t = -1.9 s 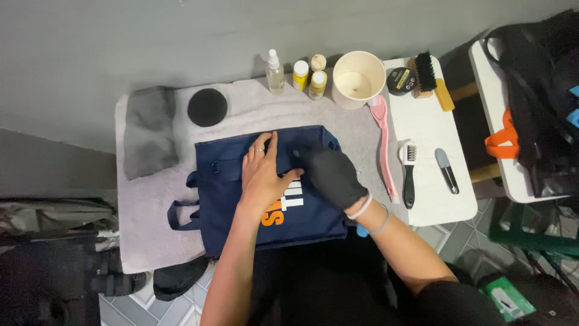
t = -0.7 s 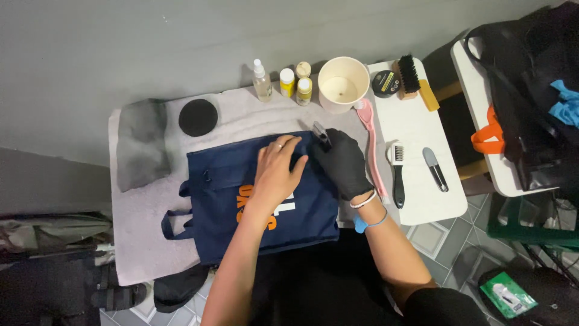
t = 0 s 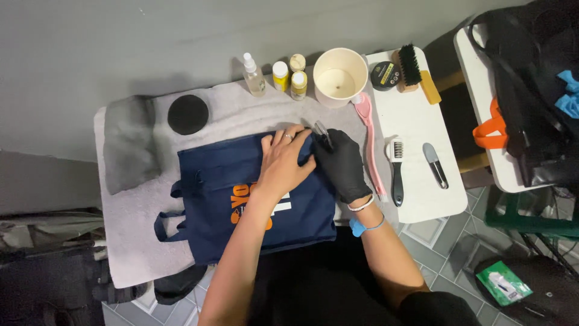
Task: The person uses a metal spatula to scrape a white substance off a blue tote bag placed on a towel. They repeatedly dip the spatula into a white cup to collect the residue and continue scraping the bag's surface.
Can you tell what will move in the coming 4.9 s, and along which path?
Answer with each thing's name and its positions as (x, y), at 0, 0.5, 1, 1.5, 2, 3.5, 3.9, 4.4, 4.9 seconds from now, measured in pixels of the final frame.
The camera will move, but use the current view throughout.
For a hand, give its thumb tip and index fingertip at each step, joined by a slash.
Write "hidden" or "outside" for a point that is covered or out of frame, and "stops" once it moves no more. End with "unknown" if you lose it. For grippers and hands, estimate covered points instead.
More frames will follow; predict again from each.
small gray toothbrush-like tool: (324, 134) (358, 90) (328, 87) (309, 144) (320, 153) (308, 152) (315, 168) (319, 170) (319, 173)
left hand: (312, 159)/(309, 133) (316, 152)/(313, 134) (313, 155)/(313, 132) (303, 163)/(286, 131) (290, 163)/(290, 132) (290, 166)/(287, 135) stops
right hand: (317, 140)/(325, 136) (363, 99)/(364, 75) (345, 74)/(346, 78) (313, 155)/(313, 150) (323, 151)/(323, 152) (308, 164)/(311, 160) (318, 170)/(311, 164) (325, 171)/(329, 173) (324, 174)/(324, 171)

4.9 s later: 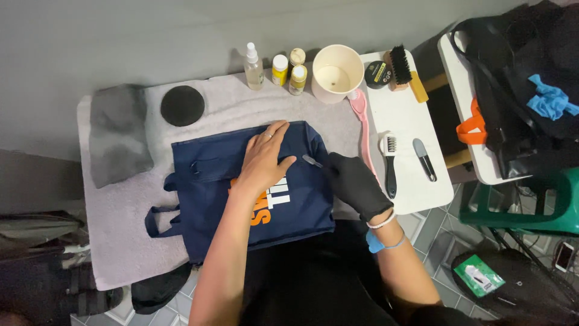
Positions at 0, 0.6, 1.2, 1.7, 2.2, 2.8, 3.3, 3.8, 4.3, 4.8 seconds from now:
navy blue tote bag: (253, 188) (254, 189) (255, 190) (262, 191) (278, 189) (273, 208) (266, 201) (260, 197) (257, 205) (256, 204)
small gray toothbrush-like tool: (319, 165) (316, 162) (319, 171) (336, 163) (345, 153) (301, 138) (333, 129) (317, 163) (305, 166) (281, 156)
left hand: (294, 159)/(288, 126) (294, 161)/(287, 125) (294, 162)/(287, 127) (323, 171)/(316, 161) (298, 153)/(301, 148) (283, 193)/(272, 176) (330, 203)/(325, 181) (328, 207)/(323, 184) (260, 181)/(243, 163) (232, 181)/(223, 169)
right hand: (325, 166)/(324, 164) (323, 162)/(320, 161) (326, 171)/(320, 164) (339, 171)/(338, 163) (345, 161)/(341, 154) (299, 152)/(298, 149) (332, 139)/(327, 134) (325, 161)/(332, 156) (305, 166)/(306, 160) (290, 171)/(297, 161)

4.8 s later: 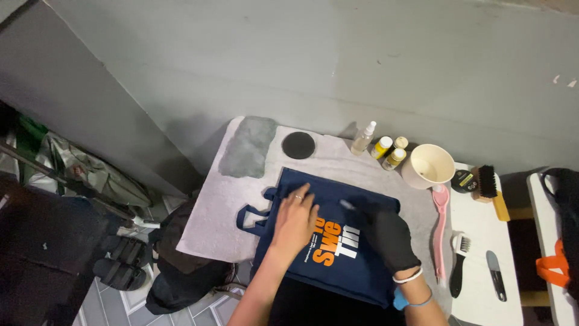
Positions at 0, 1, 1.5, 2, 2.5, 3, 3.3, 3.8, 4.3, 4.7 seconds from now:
navy blue tote bag: (327, 235) (332, 230) (334, 231) (333, 232) (331, 230) (334, 233) (337, 233) (337, 232) (351, 235) (378, 245)
small gray toothbrush-like tool: (356, 210) (324, 189) (299, 181) (296, 185) (328, 196) (353, 196) (362, 212) (403, 230) (427, 239) (410, 224)
left hand: (318, 209)/(313, 197) (301, 200)/(289, 187) (300, 203)/(280, 182) (301, 203)/(278, 180) (303, 203)/(287, 183) (303, 201)/(291, 188) (306, 199)/(293, 187) (312, 203)/(312, 183) (404, 221)/(398, 217) (375, 206)/(384, 208)
right hand: (360, 224)/(368, 220) (320, 187)/(318, 175) (299, 184)/(303, 185) (300, 187)/(299, 188) (331, 199)/(330, 194) (352, 194)/(348, 194) (369, 211)/(373, 213) (409, 232)/(408, 232) (428, 241)/(427, 238) (397, 240)/(405, 228)

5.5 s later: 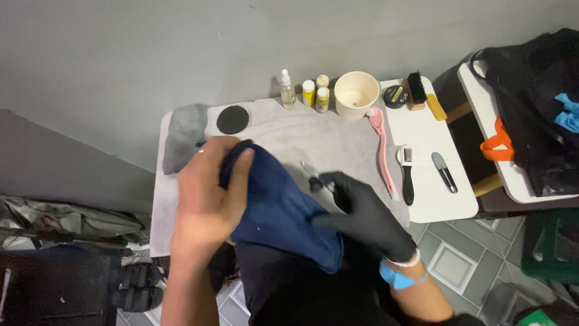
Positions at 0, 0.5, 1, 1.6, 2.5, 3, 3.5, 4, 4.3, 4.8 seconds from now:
navy blue tote bag: (279, 208) (278, 188) (267, 175) (263, 153) (295, 181) (289, 177) stops
small gray toothbrush-like tool: (317, 177) (369, 106) (352, 117) (370, 119) (420, 102) (337, 108) (343, 103) (342, 103) (330, 106) (346, 87)
left hand: (246, 155)/(245, 148) (183, 179)/(173, 189) (208, 182)/(182, 127) (177, 128)/(164, 111) (228, 169)/(205, 122) (251, 152)/(223, 115) (238, 138)/(230, 128) (234, 142)/(239, 141) (246, 136)/(216, 112) (248, 156)/(246, 154)
right hand: (309, 221)/(312, 187) (364, 133)/(361, 135) (322, 190)/(334, 138) (332, 148)/(333, 127) (364, 125)/(366, 111) (331, 134)/(336, 117) (338, 120)/(338, 126) (341, 119)/(345, 114) (332, 116)/(336, 110) (322, 113)/(330, 99)

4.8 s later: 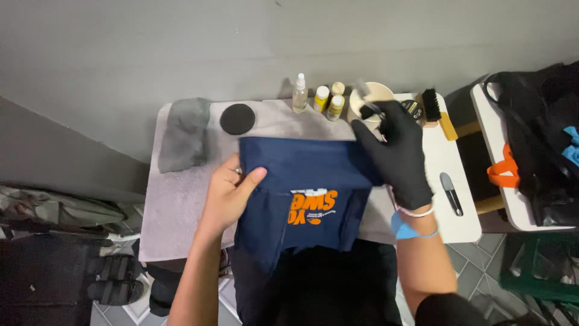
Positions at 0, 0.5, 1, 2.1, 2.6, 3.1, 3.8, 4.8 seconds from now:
navy blue tote bag: (303, 195) (310, 221) (289, 260) (262, 181) (260, 181) (262, 182) (271, 177) (266, 176)
small gray toothbrush-like tool: (371, 104) (268, 152) (262, 143) (321, 188) (328, 202) (326, 189) (335, 180) (330, 200)
left hand: (258, 168)/(256, 166) (264, 177)/(230, 160) (324, 302)/(310, 286) (257, 257)/(239, 237) (242, 249)/(245, 238) (228, 202)/(223, 211) (242, 192)/(248, 183) (271, 251)/(266, 229)
right hand: (342, 129)/(352, 114) (270, 165)/(297, 164) (239, 149)/(222, 151) (327, 204)/(318, 186) (329, 205)/(321, 200) (327, 192)/(328, 186) (336, 180)/(327, 175) (331, 211)/(322, 198)

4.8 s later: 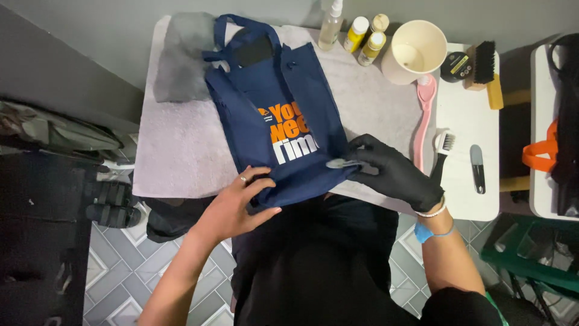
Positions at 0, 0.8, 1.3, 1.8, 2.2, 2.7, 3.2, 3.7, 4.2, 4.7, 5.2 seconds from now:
navy blue tote bag: (280, 127) (283, 127) (282, 127) (280, 123) (279, 121) (276, 120) (273, 116) (274, 115) (289, 122) (305, 123) (306, 117)
small gray toothbrush-like tool: (348, 164) (337, 139) (341, 128) (330, 128) (349, 116) (323, 105) (330, 97) (330, 97) (412, 87) (412, 69) (411, 54)
left hand: (276, 209)/(274, 186) (261, 179)/(267, 161) (256, 169)/(251, 171) (252, 162)/(255, 158) (253, 171)/(262, 159) (283, 161)/(283, 136) (292, 151)/(277, 120) (303, 157)/(314, 131) (308, 164)/(319, 139) (323, 174)/(331, 138) (323, 171)/(331, 134)
right hand: (347, 176)/(340, 161) (344, 146)/(342, 136) (343, 139)/(344, 138) (337, 132)/(339, 125) (345, 122)/(354, 117) (328, 115)/(335, 110) (331, 118)/(339, 105) (336, 116)/(340, 96) (409, 96)/(410, 88) (428, 57)/(426, 59) (429, 61)/(424, 63)

